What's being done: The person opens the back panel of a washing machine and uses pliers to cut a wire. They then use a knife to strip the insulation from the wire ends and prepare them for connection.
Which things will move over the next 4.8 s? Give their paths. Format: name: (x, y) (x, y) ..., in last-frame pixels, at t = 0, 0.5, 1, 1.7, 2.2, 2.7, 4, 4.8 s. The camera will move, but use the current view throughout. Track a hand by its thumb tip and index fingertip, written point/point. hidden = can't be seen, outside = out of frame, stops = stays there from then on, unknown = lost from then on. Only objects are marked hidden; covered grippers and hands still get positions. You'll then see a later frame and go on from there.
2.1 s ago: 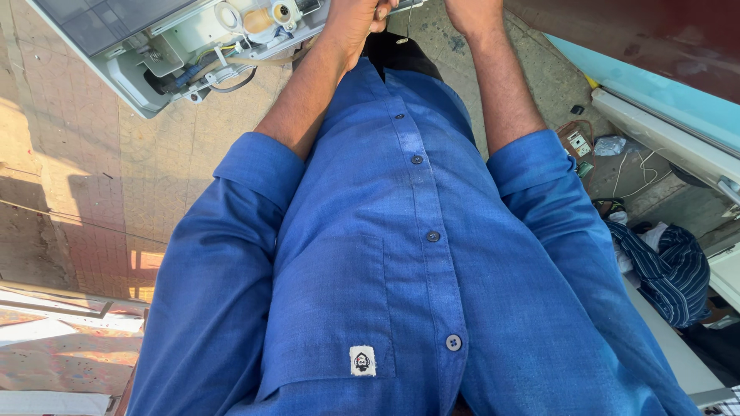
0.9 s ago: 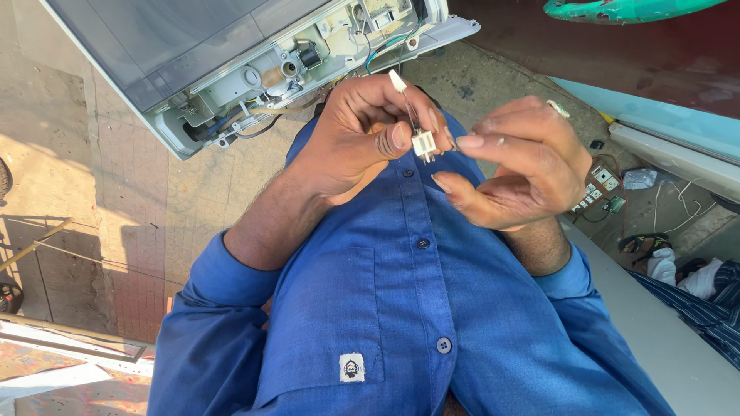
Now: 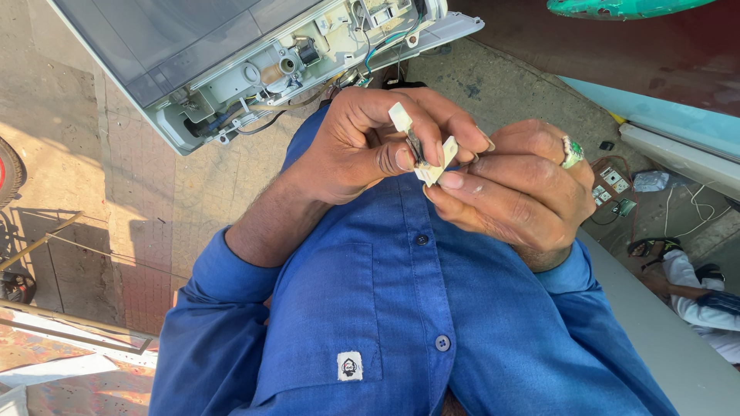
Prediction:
small white switch with metal contact strips: (425, 159) (439, 173) (446, 193) (458, 182) (473, 166) (472, 183) (461, 185) (423, 97)
left hand: (404, 158)/(429, 162) (431, 181)/(445, 166) (447, 204)/(462, 185) (460, 195)/(476, 170) (465, 170)/(477, 149) (463, 199)/(477, 161) (478, 184)/(479, 170) (424, 114)/(427, 90)
right hand: (414, 182)/(446, 176) (439, 199)/(468, 175) (438, 216)/(475, 199) (473, 200)/(496, 178) (506, 175)/(508, 144) (486, 179)/(515, 155) (495, 181)/(508, 153) (573, 135)/(581, 132)

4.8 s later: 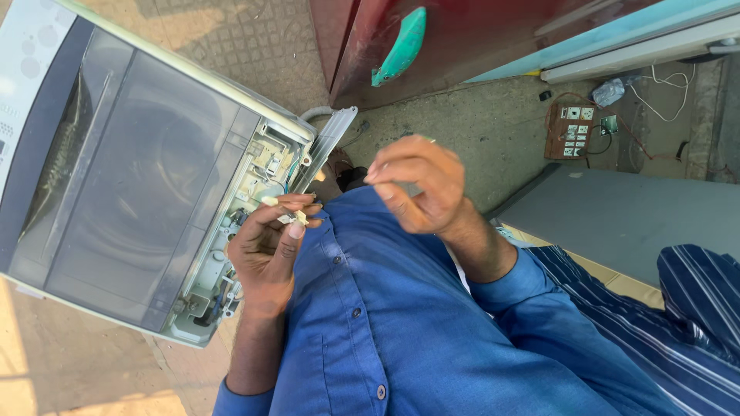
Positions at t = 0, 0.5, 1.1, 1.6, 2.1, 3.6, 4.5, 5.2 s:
small white switch with metal contact strips: (294, 216) (298, 209) (293, 233) (337, 256) (383, 247) (388, 224) (392, 217) (426, 218)
orange and black hacksaw blade: hidden hidden (446, 173) (360, 200) (377, 211) (356, 186) (375, 178) (363, 188)
left hand: (300, 225)/(294, 210) (298, 225)/(309, 202) (303, 247)/(280, 224) (341, 268)/(330, 245) (392, 265)/(378, 237) (396, 233)/(381, 216) (399, 226)/(386, 211) (423, 224)/(413, 208)

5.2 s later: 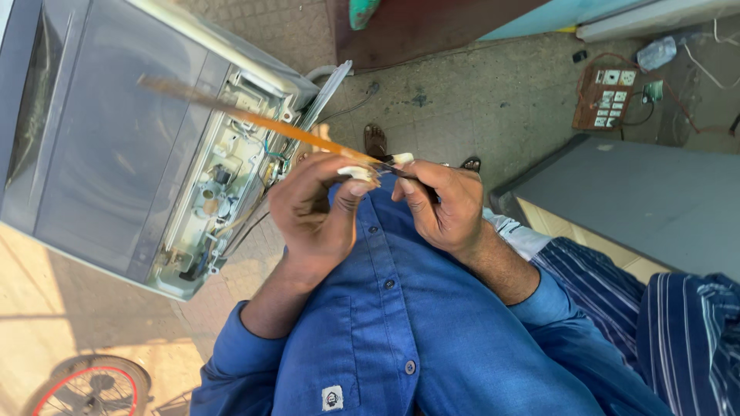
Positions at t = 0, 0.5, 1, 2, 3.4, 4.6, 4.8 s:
small white switch with metal contact strips: (365, 172) (445, 141) (578, 152) (624, 225) (647, 242) (633, 231) (631, 231)
orange and black hacksaw blade: (303, 136) (411, 106) (590, 90) (618, 181) (644, 202) (640, 200) (635, 198)
left hand: (361, 179)/(351, 160) (456, 153)/(441, 136) (584, 165)/(575, 147) (617, 238)/(636, 215) (639, 257)/(653, 225) (623, 246)/(642, 217) (623, 246)/(642, 219)
right hand: (400, 176)/(405, 164) (483, 193)/(495, 175) (580, 202)/(592, 182) (587, 251)/(607, 247) (607, 267)/(652, 260) (617, 272)/(652, 271) (613, 273)/(647, 270)

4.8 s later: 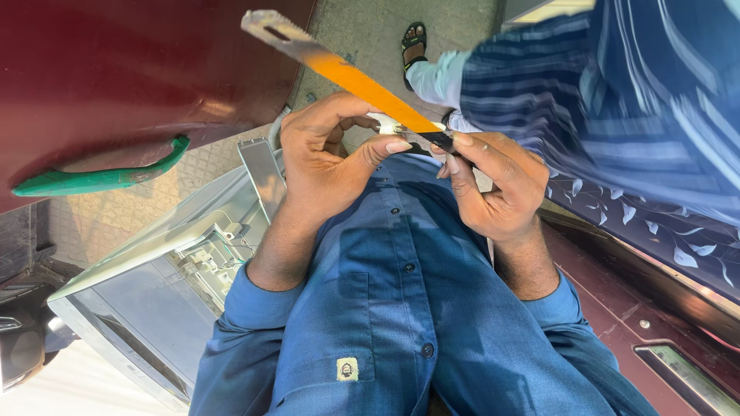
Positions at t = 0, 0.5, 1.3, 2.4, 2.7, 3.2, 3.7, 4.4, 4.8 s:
orange and black hacksaw blade: (368, 90) (363, 98) (351, 98) (366, 89) (379, 86) (359, 99) (355, 103) (359, 99) (347, 100)
left hand: (402, 144)/(387, 105) (408, 139)/(394, 106) (412, 145)/(400, 114) (402, 142)/(383, 106) (399, 140)/(383, 99) (403, 146)/(388, 115) (398, 146)/(385, 119) (389, 138)/(377, 116) (389, 139)/(376, 115)
right hand: (450, 154)/(454, 134) (451, 158)/(456, 141) (444, 164)/(445, 144) (446, 158)/(450, 136) (448, 163)/(454, 136) (451, 157)/(453, 139) (445, 167)/(445, 149) (445, 168)/(445, 150) (439, 163)/(436, 143)

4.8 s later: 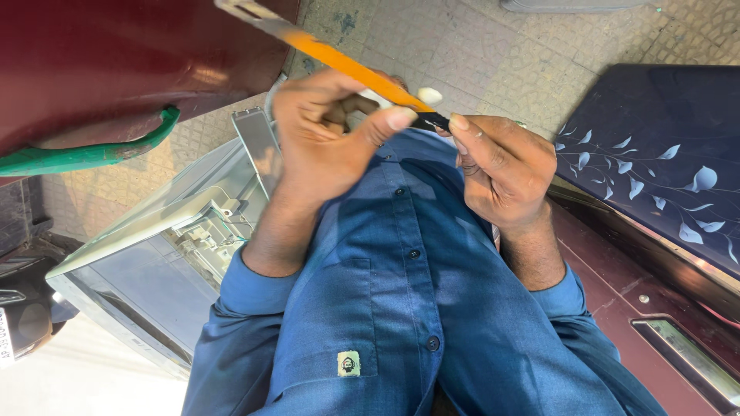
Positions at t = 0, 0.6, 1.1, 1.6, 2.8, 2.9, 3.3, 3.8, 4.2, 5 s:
small white switch with metal contact strips: (387, 101) (400, 102) (392, 92) (402, 108) (401, 104) (396, 102) (394, 96) (388, 96) (399, 97) (396, 103)
orange and black hacksaw blade: (353, 69) (360, 63) (375, 58) (378, 69) (379, 67) (379, 65) (366, 62) (369, 80) (413, 74) (422, 76)
left hand: (400, 116)/(386, 88) (415, 118)/(400, 86) (419, 110)/(402, 79) (419, 122)/(401, 94) (424, 120)/(408, 90) (421, 117)/(404, 91) (411, 110)/(402, 91) (406, 116)/(399, 98) (418, 110)/(416, 96) (406, 123)/(408, 99)
right hand: (453, 141)/(453, 120) (463, 130)/(467, 111) (463, 131)/(466, 107) (467, 137)/(467, 114) (462, 142)/(460, 109) (462, 145)/(459, 111) (474, 150)/(458, 125) (471, 153)/(457, 108) (455, 129)/(472, 105) (466, 140)/(472, 116)

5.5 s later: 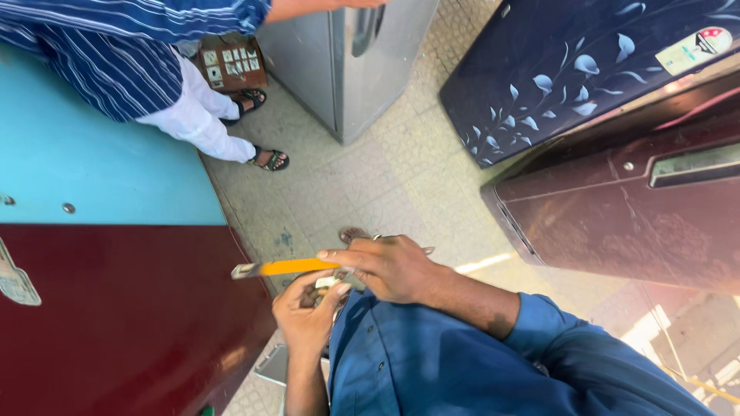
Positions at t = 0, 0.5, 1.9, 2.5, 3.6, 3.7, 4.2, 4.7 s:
small white switch with metal contact strips: (328, 281) (404, 270) outside outside outside outside outside outside
orange and black hacksaw blade: (318, 263) (391, 262) outside outside outside outside outside outside
left hand: (343, 285)/(332, 272) (423, 267)/(414, 256) outside outside outside outside outside outside
right hand: (356, 274)/(324, 253) (430, 264)/(412, 248) outside outside outside outside outside outside

